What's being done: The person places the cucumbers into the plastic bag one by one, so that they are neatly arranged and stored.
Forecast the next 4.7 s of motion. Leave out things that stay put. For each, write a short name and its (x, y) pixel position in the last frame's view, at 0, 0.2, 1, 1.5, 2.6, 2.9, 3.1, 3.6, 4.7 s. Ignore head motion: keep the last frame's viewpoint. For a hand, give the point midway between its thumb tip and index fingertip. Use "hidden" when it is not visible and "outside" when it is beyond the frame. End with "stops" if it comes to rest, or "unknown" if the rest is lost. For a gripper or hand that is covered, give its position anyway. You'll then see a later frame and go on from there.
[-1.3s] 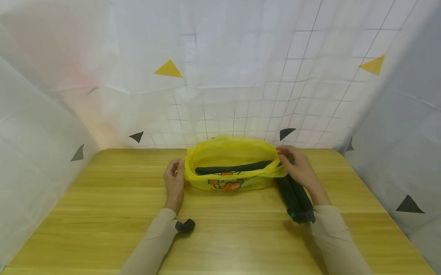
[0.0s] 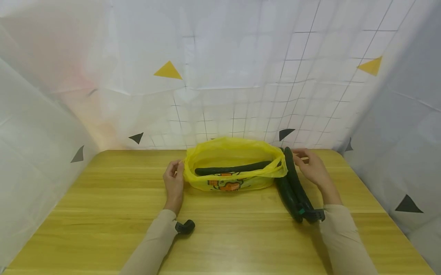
dark green cucumber: (297, 186) (297, 186) (297, 186) (297, 186) (298, 187) (300, 186) (302, 184) (303, 182) (308, 167)
right hand: (298, 153) (299, 154) (299, 162) (296, 167) (297, 172) (298, 170) (300, 168) (301, 165) (310, 149)

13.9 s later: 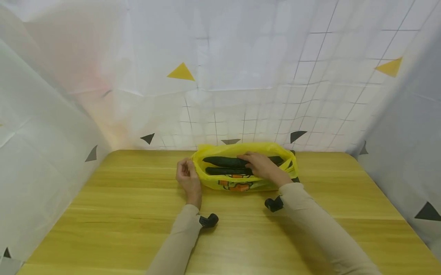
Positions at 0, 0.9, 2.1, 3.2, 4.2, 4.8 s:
curved dark green cucumber: (297, 189) (297, 189) (297, 189) (307, 196) (318, 186) (314, 163)
left hand: (195, 159) (199, 160) (200, 160) (202, 160) (205, 158) (205, 157)
right hand: (246, 161) (256, 162) (308, 179) (310, 185) (324, 183) (318, 170)

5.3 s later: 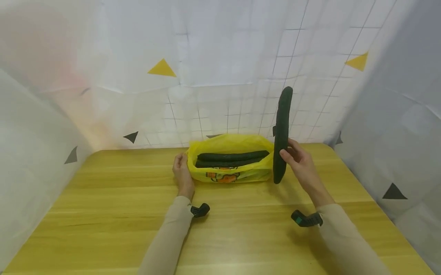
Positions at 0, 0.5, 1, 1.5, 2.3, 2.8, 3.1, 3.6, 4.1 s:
curved dark green cucumber: (282, 134) (280, 123) (268, 117) (256, 112) (240, 123) (232, 139) (230, 148) (230, 154) (231, 157)
right hand: (286, 145) (282, 137) (274, 132) (265, 130) (253, 137) (249, 145) (248, 151) (248, 155) (247, 156)

